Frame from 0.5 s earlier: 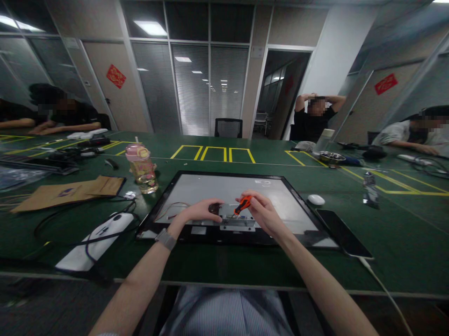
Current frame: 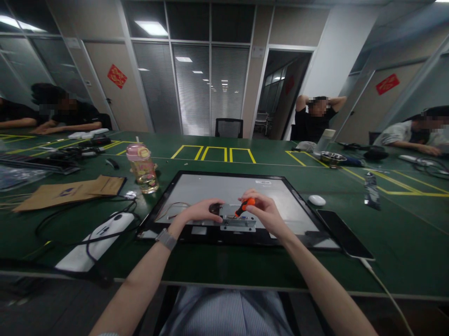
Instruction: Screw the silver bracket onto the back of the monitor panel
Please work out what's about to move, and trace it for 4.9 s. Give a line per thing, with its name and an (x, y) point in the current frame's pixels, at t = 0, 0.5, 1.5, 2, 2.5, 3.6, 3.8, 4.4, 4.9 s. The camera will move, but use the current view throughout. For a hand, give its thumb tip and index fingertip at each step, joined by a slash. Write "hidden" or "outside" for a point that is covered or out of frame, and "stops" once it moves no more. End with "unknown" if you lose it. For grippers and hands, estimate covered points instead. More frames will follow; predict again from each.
right hand: (246, 208)/(243, 201) (245, 201)/(245, 190) (247, 202)/(247, 196) (246, 203)/(244, 193) (243, 206)/(242, 195) (246, 204)/(245, 202) (250, 199)/(244, 194) (253, 198)/(247, 193) (254, 195)/(246, 195)

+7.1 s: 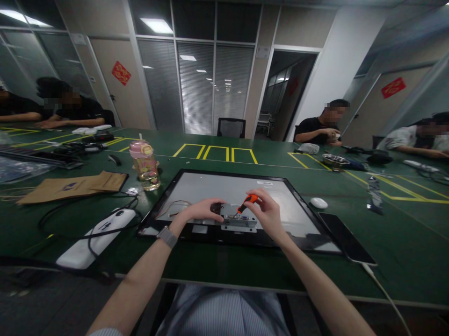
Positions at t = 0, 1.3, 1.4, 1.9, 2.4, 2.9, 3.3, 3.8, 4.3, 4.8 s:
right hand: (247, 204)/(246, 194) (254, 199)/(250, 198) (254, 197)/(249, 194) (253, 198)/(247, 191) (251, 200)/(248, 193) (248, 202)/(248, 195) (252, 200)/(248, 186) stops

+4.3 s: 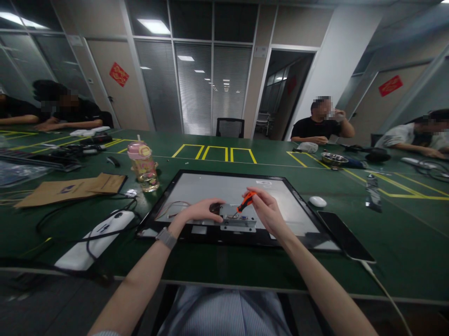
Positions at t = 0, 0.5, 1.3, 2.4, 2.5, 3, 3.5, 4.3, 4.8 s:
orange and black screwdriver: (242, 205) (241, 205) (241, 204) (243, 205) (242, 204) (242, 204) (242, 206) (251, 200) (258, 203)
right hand: (253, 196)/(248, 192) (252, 198)/(247, 186) (255, 197)/(246, 187) (255, 195)/(249, 192) (257, 193)/(249, 190) (255, 196)/(247, 188) (252, 199)/(246, 190) (259, 195)/(262, 181) (258, 196)/(261, 186)

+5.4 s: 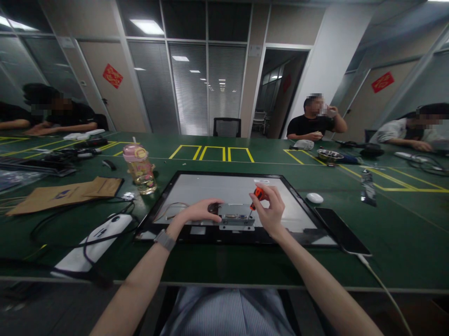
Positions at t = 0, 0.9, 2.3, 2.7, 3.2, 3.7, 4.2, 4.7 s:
right hand: (254, 196)/(256, 186) (260, 188)/(255, 186) (256, 193)/(253, 184) (258, 193)/(251, 183) (261, 193)/(253, 183) (260, 193)/(254, 181) (255, 196)/(252, 186) (256, 195)/(251, 185)

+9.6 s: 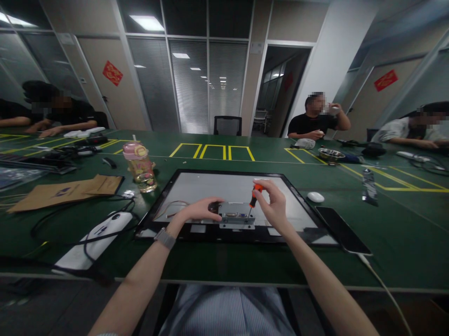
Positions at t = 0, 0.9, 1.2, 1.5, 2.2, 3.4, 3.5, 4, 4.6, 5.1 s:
orange and black screwdriver: (253, 200) (257, 200) (255, 199) (255, 199) (254, 200) (253, 199) (255, 197) (240, 202) (236, 202) (231, 199)
right hand: (256, 191)/(254, 183) (260, 189)/(259, 187) (264, 185)/(258, 186) (262, 187)/(257, 184) (257, 191)/(253, 185) (257, 195)/(254, 181) (259, 193)/(261, 179) (246, 198)/(249, 186) (243, 200)/(239, 186) (239, 191)/(228, 184)

